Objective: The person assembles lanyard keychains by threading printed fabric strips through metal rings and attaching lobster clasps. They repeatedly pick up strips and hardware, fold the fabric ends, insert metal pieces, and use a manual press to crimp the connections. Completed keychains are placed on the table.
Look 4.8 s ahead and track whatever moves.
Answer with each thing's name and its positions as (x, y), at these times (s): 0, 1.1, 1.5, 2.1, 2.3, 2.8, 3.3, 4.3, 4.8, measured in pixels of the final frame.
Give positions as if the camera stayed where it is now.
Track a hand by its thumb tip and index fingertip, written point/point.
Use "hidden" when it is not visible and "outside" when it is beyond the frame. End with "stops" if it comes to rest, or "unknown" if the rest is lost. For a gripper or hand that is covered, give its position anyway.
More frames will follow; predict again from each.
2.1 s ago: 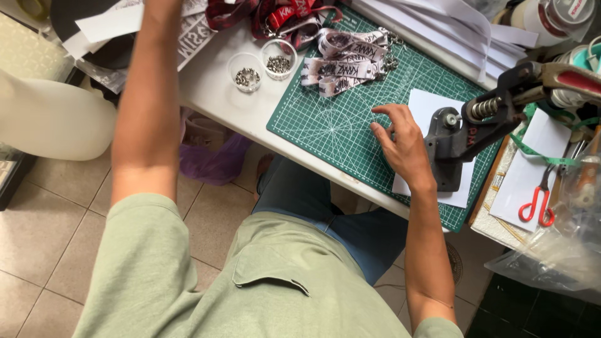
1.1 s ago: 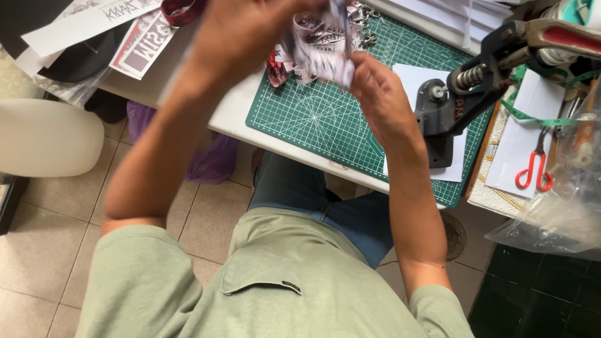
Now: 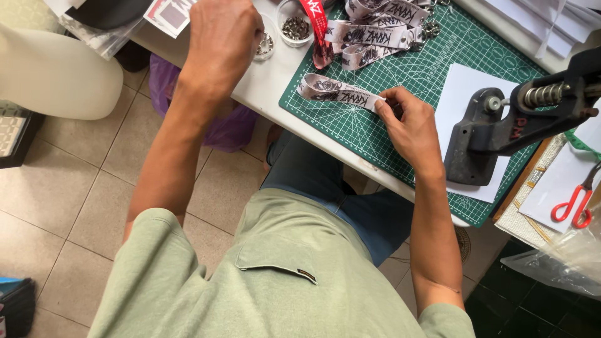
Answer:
white printed lanyard keychain: (340, 93) (351, 88) (351, 82) (353, 81) (352, 81) (351, 86) stops
left hand: (254, 33)/(253, 25) (375, 107)/(381, 98) (374, 111)/(378, 102) (378, 107)/(386, 84) (380, 104)/(386, 84) (380, 106)/(380, 95) stops
right hand: (377, 100)/(380, 98) (384, 103)/(384, 91) (386, 108)/(387, 98) (394, 109)/(394, 106) (393, 110)/(393, 107) (383, 111)/(385, 106) (384, 109)/(387, 104) (382, 107)/(388, 96) (383, 103)/(387, 96)

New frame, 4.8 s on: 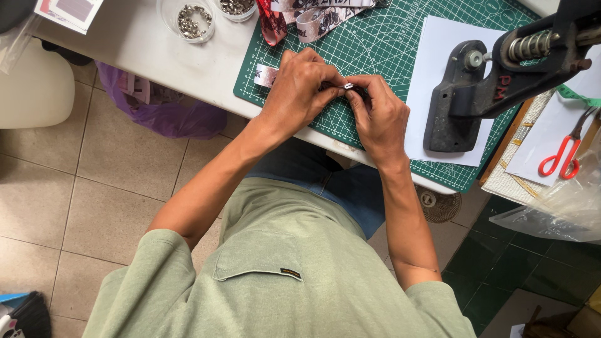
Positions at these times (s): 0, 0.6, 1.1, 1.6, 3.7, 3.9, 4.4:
white printed lanyard keychain: (304, 81) (309, 79) (311, 74) (312, 77) (322, 71) (318, 66) (318, 66)
right hand: (346, 89)/(349, 81) (349, 87)/(353, 77) (349, 84)/(354, 77) (352, 83)/(355, 77) (365, 88)/(368, 73) (362, 93)/(369, 80) (360, 99)/(363, 94)

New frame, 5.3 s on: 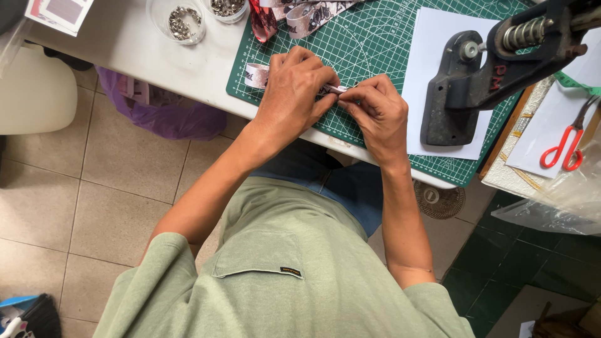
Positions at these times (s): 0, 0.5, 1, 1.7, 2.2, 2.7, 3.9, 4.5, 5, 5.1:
white printed lanyard keychain: (296, 83) (296, 83) (296, 81) (299, 79) (304, 80) (296, 80) (295, 83) (309, 80) (320, 78) (318, 79)
left hand: (335, 97)/(333, 85) (338, 96)/(335, 87) (335, 95)/(333, 85) (336, 98)/(331, 87) (338, 96)/(332, 88) (334, 100)/(332, 78) (336, 103)/(338, 90) (340, 98)/(343, 74) (321, 81)/(315, 68) (315, 77)/(310, 64)
right hand: (340, 102)/(343, 94) (342, 97)/(348, 89) (339, 95)/(343, 80) (339, 96)/(344, 88) (342, 96)/(347, 88) (343, 95)/(346, 86) (345, 101)/(349, 97) (349, 93)/(353, 81) (360, 87)/(362, 71) (359, 85)/(359, 67)

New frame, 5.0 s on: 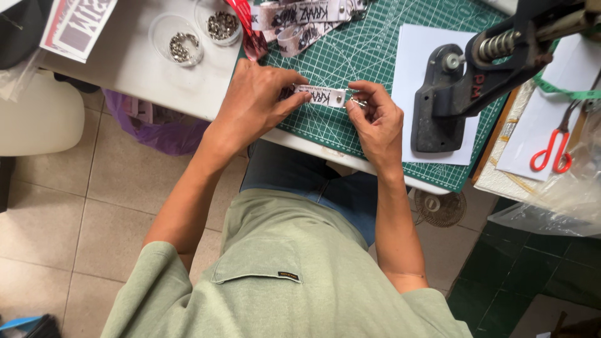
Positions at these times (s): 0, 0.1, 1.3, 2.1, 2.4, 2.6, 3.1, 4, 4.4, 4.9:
white printed lanyard keychain: (308, 95) (307, 94) outside stops
white printed lanyard keychain: hidden hidden hidden hidden hidden hidden hidden (289, 107) (276, 115) (202, 109)
left hand: (310, 97)/(304, 85) (303, 93)/(299, 82) (212, 23)/(207, 11) unknown
right hand: (348, 101)/(350, 86) (347, 100)/(346, 83) (366, 28)/(376, 4) (332, 94)/(331, 83) (332, 93)/(330, 82) (332, 94)/(330, 85) (332, 98)/(329, 87) (324, 128)/(322, 118) (307, 110)/(307, 98) (183, 33)/(179, 23)

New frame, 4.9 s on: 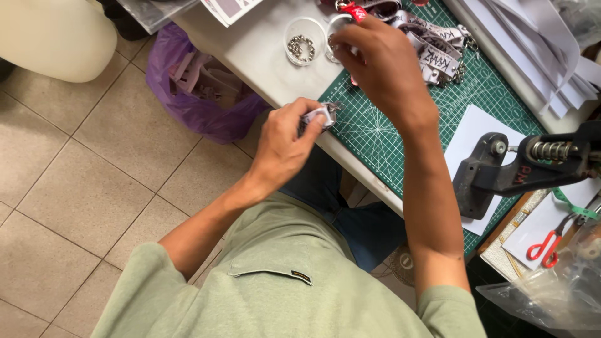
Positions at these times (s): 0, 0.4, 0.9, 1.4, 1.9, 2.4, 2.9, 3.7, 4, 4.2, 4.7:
white printed lanyard keychain: (319, 116) (295, 109) (297, 109) (318, 107) (376, 131) (372, 138) (364, 141) (360, 139) (358, 141) stops
left hand: (324, 117)/(322, 112) (287, 94)/(291, 93) (288, 89)/(298, 94) (326, 93)/(331, 89) (385, 127)/(384, 121) (396, 140)/(390, 134) (394, 146)/(389, 139) (391, 156)/(392, 145) (389, 158)/(390, 146) (391, 160)/(390, 149) (391, 153)/(391, 144)
right hand: (336, 52)/(337, 44) (312, 38)/(315, 41) (308, 37)/(310, 41) (363, 89)/(367, 88) (394, 148)/(393, 140) (395, 150)/(396, 141) (389, 148)/(396, 136) (387, 154)/(389, 143) (385, 155)/(388, 146) (384, 156)/(386, 149) (387, 149)/(389, 145)

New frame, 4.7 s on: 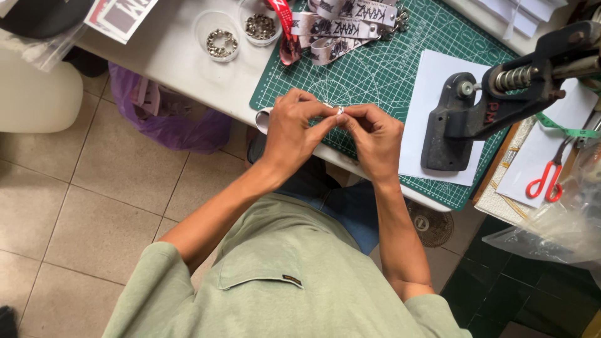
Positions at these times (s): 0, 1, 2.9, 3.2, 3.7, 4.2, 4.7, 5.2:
white printed lanyard keychain: (300, 116) (321, 112) (323, 107) (322, 106) (322, 106) (322, 107) (324, 103) (334, 110)
left hand: (340, 122)/(339, 112) (339, 119)/(340, 112) (267, 17)/(270, 12) (264, 14)/(261, 14) (260, 16)/(265, 11) unknown
right hand: (341, 118)/(342, 113) (349, 119)/(356, 117) (362, 111)/(365, 96) (362, 112)/(365, 97) (362, 111)/(365, 97) (363, 111)/(365, 99) (358, 143)/(363, 135) (375, 120)/(376, 115)

